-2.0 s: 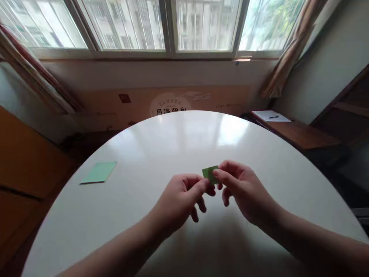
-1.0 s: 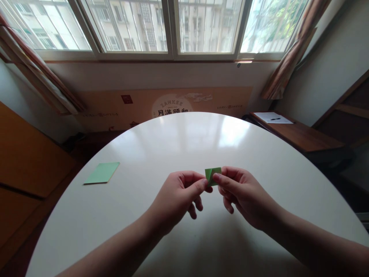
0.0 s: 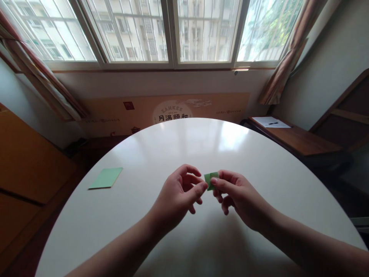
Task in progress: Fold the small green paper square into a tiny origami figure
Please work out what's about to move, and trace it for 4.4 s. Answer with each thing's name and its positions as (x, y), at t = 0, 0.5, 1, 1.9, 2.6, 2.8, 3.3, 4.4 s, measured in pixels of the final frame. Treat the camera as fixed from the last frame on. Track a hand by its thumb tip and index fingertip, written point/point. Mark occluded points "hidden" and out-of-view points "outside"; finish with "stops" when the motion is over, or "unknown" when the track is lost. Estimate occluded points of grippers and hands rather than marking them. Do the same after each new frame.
small folded green origami paper: (211, 180) (207, 199) (208, 208) (206, 200) (206, 197) stops
left hand: (209, 184)/(202, 181) (201, 198)/(207, 197) (192, 230)/(197, 235) (208, 232)/(211, 211) (207, 223)/(208, 206) (207, 223)/(208, 205) (209, 221)/(209, 203) (208, 226)/(209, 207)
right hand: (209, 181)/(213, 190) (214, 176)/(211, 169) (221, 206)/(216, 206) (212, 202)/(210, 207) (215, 195)/(208, 200) (215, 195)/(209, 200) (216, 195)/(208, 199) (218, 196)/(213, 203)

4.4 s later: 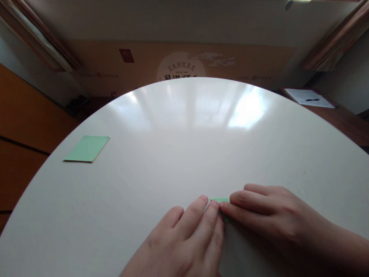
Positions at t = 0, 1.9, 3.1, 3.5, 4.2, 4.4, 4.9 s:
small folded green origami paper: (220, 205) (216, 206) (225, 216) (228, 211) (234, 218) (235, 217) (236, 220)
left hand: (219, 259)/(222, 222) (212, 253)/(221, 226) (227, 264)/(228, 219) outside/(235, 257) outside/(245, 237) (234, 276)/(244, 236) (227, 258)/(245, 235)
right hand: (243, 216)/(229, 219) (233, 209)/(224, 220) (244, 233)/(246, 240) (243, 216)/(239, 219) (246, 217)/(238, 225) (247, 218)/(241, 230) (247, 215)/(241, 225)

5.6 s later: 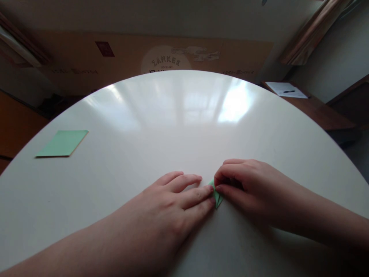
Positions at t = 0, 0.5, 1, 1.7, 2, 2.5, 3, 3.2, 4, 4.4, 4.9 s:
small folded green origami paper: (216, 193) (216, 190) (215, 192) (213, 191) (215, 192) (210, 189) (211, 191) (211, 190) (215, 192) (217, 199) (213, 205)
left hand: (197, 219)/(223, 206) (200, 219)/(226, 205) (207, 224)/(225, 209) (203, 226)/(222, 211) (201, 225)/(221, 212) (200, 225)/(218, 206) (197, 211)/(219, 200) (200, 213)/(219, 205) (196, 207)/(208, 201) (191, 204)/(209, 200) (205, 205)/(212, 199)
right hand: (221, 188)/(221, 196) (221, 186)/(220, 195) (221, 187)/(219, 195) (220, 187)/(206, 167) (222, 182)/(205, 160) (224, 191)/(215, 200) (223, 191)/(222, 200) (223, 189)/(224, 198) (227, 201)/(215, 209) (225, 197)/(217, 205) (223, 201)/(222, 211)

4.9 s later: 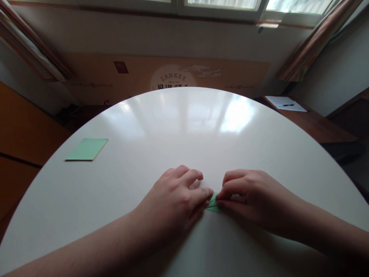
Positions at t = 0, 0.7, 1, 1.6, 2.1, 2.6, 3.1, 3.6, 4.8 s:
small folded green origami paper: (214, 202) (211, 205) (210, 204) (213, 205) (209, 204) (211, 195) (213, 196) (211, 195) (208, 191)
left hand: (207, 202)/(213, 198) (206, 200)/(209, 200) (207, 200)/(206, 204) (205, 201)/(202, 208) (199, 213)/(197, 225) (199, 209)/(212, 211) (206, 231)/(225, 227) (200, 211)/(221, 204) (201, 224)/(215, 203)
right hand: (222, 200)/(222, 208) (221, 199)/(212, 204) (221, 199)/(215, 208) (221, 201)/(227, 210) (218, 203)/(221, 209) (218, 196)/(210, 194) (218, 185)/(219, 188) (219, 197)/(215, 199) (220, 193)/(214, 201)

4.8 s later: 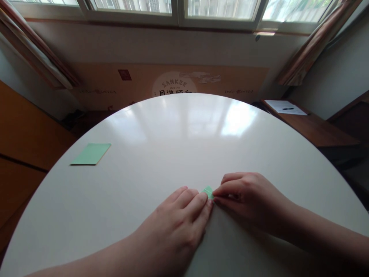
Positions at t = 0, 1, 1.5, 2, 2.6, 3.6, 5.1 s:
small folded green origami paper: (208, 194) (208, 193) (208, 193) (209, 194) (202, 193) (210, 195) (209, 218)
left hand: (201, 227)/(215, 206) (202, 232)/(214, 207) (201, 235)/(215, 205) (204, 232)/(215, 205) (202, 228)/(211, 214) (203, 230)/(215, 206) (195, 162)/(190, 173)
right hand: (219, 196)/(213, 204) (220, 198)/(215, 206) (221, 199)/(212, 206) (224, 193)/(217, 200) (216, 191)/(211, 199) (229, 194)/(225, 201) (213, 225)/(215, 215)

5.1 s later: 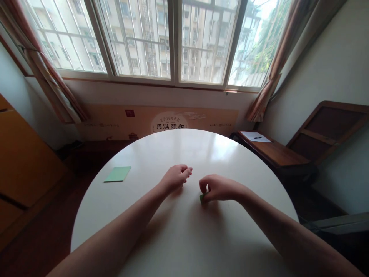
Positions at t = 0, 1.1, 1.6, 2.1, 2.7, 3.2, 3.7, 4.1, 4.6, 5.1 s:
small folded green origami paper: (202, 199) (203, 169) (203, 173) (205, 177) (205, 177) (203, 178) (206, 173) (205, 176) stops
left hand: (193, 169)/(191, 177) (201, 171)/(200, 167) (199, 173)/(200, 172) (202, 175)/(205, 176) (204, 175)/(203, 177) (205, 175)/(203, 178) (201, 169)/(203, 175) (203, 173)/(205, 176) (202, 169)/(203, 177) (203, 172)/(203, 178)
right hand: (204, 201)/(205, 196) (203, 172)/(202, 177) (203, 174)/(201, 175) (205, 174)/(203, 179) (205, 174)/(201, 178) (204, 176)/(202, 177) (210, 168)/(209, 173) (208, 171)/(207, 175) (207, 174)/(205, 169) (205, 176)/(205, 173)

